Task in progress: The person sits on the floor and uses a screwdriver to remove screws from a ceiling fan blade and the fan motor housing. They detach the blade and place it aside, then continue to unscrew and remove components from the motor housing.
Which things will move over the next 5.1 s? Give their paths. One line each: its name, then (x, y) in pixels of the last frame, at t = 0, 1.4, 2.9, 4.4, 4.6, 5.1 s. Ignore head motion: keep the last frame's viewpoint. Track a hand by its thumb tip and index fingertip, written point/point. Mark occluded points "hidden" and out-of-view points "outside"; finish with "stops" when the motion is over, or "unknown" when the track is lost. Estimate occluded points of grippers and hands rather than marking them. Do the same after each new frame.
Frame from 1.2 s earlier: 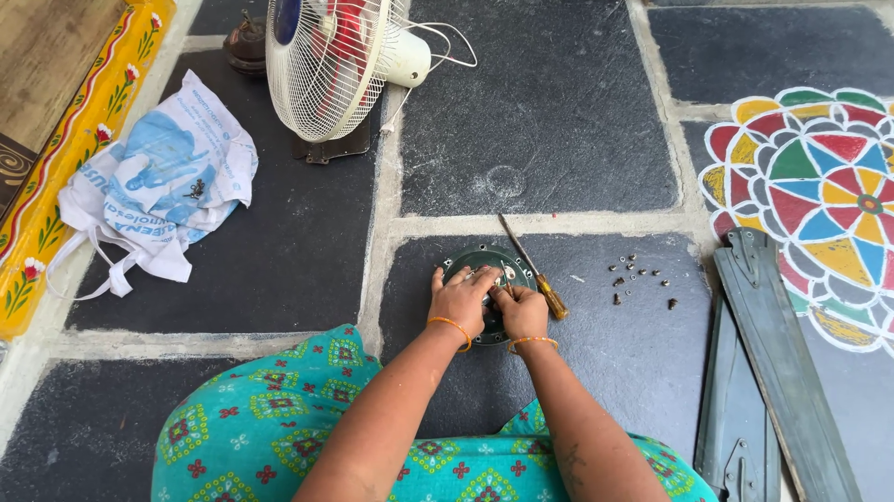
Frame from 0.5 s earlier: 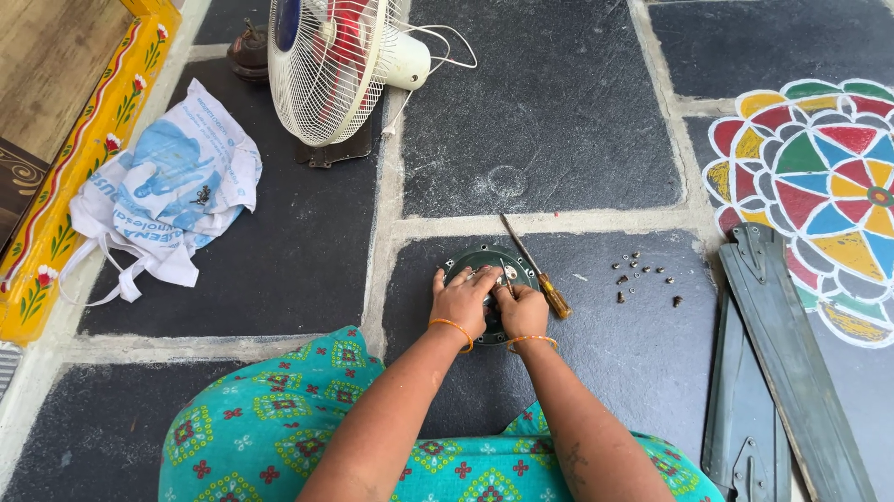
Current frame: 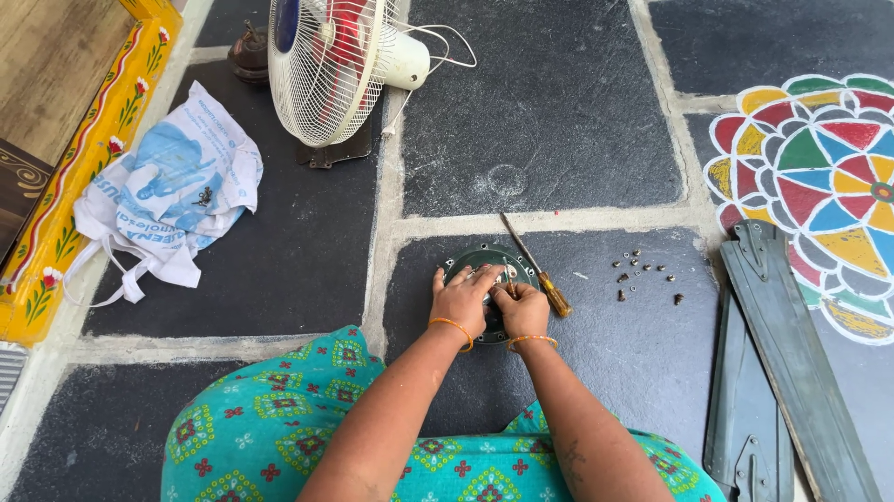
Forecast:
thin metal pin: (508, 280) (509, 279) (509, 280) (611, 295) (615, 295) (624, 292)
right hand: (497, 290)/(498, 292) (495, 289)/(498, 291) (496, 289)/(499, 292) (595, 301)/(599, 305) (598, 304)/(603, 308) (604, 300)/(606, 303)

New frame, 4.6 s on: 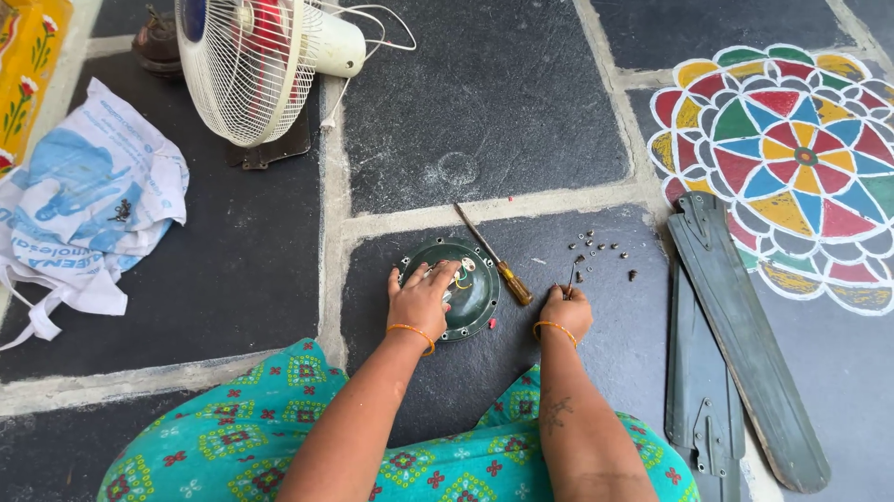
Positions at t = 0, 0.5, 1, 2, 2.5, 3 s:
left hand: (442, 304)/(456, 263) (441, 305)/(456, 264) (451, 315)/(450, 261) (466, 300)/(448, 282) (465, 297)/(449, 290) (471, 288)/(449, 292)
right hand: (555, 288)/(560, 291) (562, 283)/(564, 286) (567, 264)/(564, 261) (484, 279)/(493, 269) (479, 273)/(482, 277) (478, 276)/(483, 281)

